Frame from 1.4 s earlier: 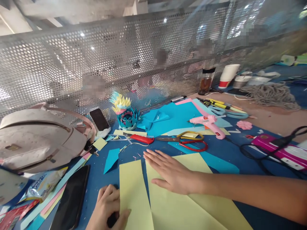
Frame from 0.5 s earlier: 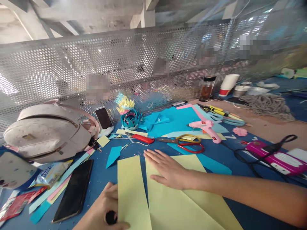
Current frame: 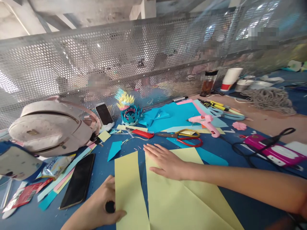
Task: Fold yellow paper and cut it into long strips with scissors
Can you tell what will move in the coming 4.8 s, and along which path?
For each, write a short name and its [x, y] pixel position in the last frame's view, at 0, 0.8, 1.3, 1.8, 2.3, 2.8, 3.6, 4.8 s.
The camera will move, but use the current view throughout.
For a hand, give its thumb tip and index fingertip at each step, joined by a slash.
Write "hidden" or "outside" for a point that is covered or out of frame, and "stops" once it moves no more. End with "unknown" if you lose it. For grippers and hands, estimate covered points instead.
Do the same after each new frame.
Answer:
narrow yellow paper strip: [130, 190] [127, 193] [124, 196] [155, 137] [171, 112] stops
large yellow paper sheet: [184, 193] [184, 193] [184, 193] [184, 193] [184, 193] [184, 193] [155, 170] [157, 178]
left hand: [128, 210]/[123, 215] [115, 218]/[114, 213] [115, 220]/[113, 210] [158, 141]/[154, 157] [162, 110]/[162, 109] [127, 173]/[131, 162] [136, 173]/[132, 158] outside/[185, 220]

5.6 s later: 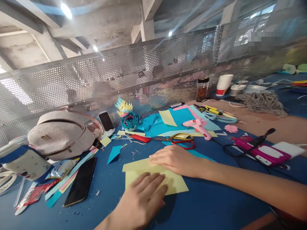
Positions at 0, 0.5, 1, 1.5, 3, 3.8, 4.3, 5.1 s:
large yellow paper sheet: [156, 176] [152, 178] [148, 179] [149, 179] stops
left hand: [163, 204]/[169, 185] [130, 182]/[142, 169] [130, 195]/[138, 172] [127, 187]/[136, 175] [126, 188]/[138, 178] [126, 189]/[138, 179] [126, 189]/[138, 179] [134, 195]/[142, 187]
right hand: [159, 163]/[149, 165] [160, 187]/[146, 166] [159, 193]/[145, 168] [159, 195]/[144, 170] [158, 194]/[143, 171] unknown

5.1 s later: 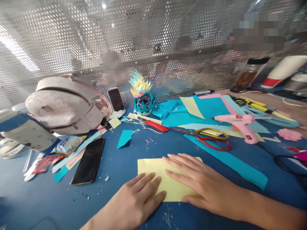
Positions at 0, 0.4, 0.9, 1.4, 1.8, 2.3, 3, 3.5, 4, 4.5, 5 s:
large yellow paper sheet: [173, 180] [175, 183] [174, 184] [173, 183] [171, 182] [174, 181] [180, 187] [180, 186] [179, 180] stops
left hand: [156, 201]/[165, 192] [157, 204]/[164, 193] [154, 201]/[162, 193] [148, 204]/[164, 198] [147, 202]/[164, 196] [144, 200]/[166, 196] [150, 205]/[169, 203] [152, 208]/[170, 202] [159, 205]/[166, 194] [157, 202]/[166, 193] [156, 202]/[167, 194]
right hand: [183, 199]/[165, 172] [158, 176]/[148, 164] [140, 174]/[135, 160] [145, 176]/[137, 160] [170, 176]/[159, 158] [197, 177]/[186, 158] [191, 160]/[191, 165] [193, 158]/[188, 164] [190, 157]/[183, 157] [191, 156]/[186, 159] [190, 156]/[186, 159]

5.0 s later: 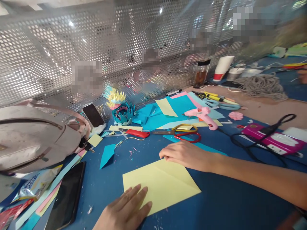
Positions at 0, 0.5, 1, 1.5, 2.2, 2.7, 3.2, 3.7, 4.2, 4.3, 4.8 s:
large yellow paper sheet: [159, 184] [160, 184] [160, 184] [160, 184] [161, 191] [174, 220] [162, 207] [151, 215] outside [145, 228] [157, 225]
left hand: [140, 217]/[151, 203] [138, 218]/[151, 203] [139, 219]/[151, 203] [140, 220]/[149, 202] [135, 222]/[150, 198] outside/[150, 214] [123, 178]/[136, 158] [128, 173]/[122, 158] [130, 189]/[136, 170] [125, 189]/[130, 170] [137, 174]/[133, 165]
right hand: [166, 156]/[163, 159] [167, 157]/[165, 161] [167, 156]/[166, 161] [165, 157]/[164, 161] [163, 156]/[162, 158] [163, 194]/[151, 179] [154, 189]/[151, 179] [147, 194]/[143, 178] [155, 172]/[137, 160] [153, 175]/[148, 167] [146, 184]/[145, 172]

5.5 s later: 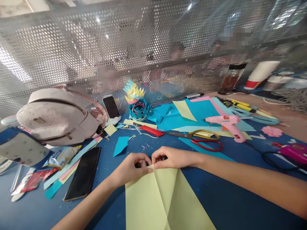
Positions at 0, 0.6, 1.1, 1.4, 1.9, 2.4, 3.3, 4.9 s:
large yellow paper sheet: [163, 201] [162, 201] [162, 199] [162, 199] [162, 200] [162, 199] [159, 196] [162, 213]
left hand: [157, 170]/[151, 169] [154, 164]/[151, 169] [154, 171]/[147, 172] [154, 170]/[142, 172] [154, 170]/[142, 172] [153, 167]/[148, 171] [148, 178]/[137, 175] [149, 184]/[137, 179]
right hand: [152, 169]/[157, 171] [152, 168]/[157, 170] [155, 171]/[157, 168] [155, 171]/[158, 167] [156, 173]/[158, 167] [154, 169]/[156, 168] [165, 173]/[166, 164] unknown

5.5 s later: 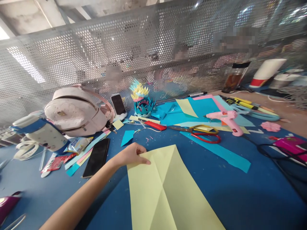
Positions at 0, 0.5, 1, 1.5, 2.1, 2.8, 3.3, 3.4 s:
large yellow paper sheet: [163, 188] [170, 182] [168, 177] [170, 175] [171, 175] [168, 170] [163, 167] [163, 168]
left hand: [151, 163]/[144, 162] [153, 157]/[148, 158] [154, 156]/[148, 160] [155, 150]/[147, 161] [155, 148]/[150, 158] [148, 147]/[143, 153] [148, 146]/[144, 149] [148, 146]/[144, 149]

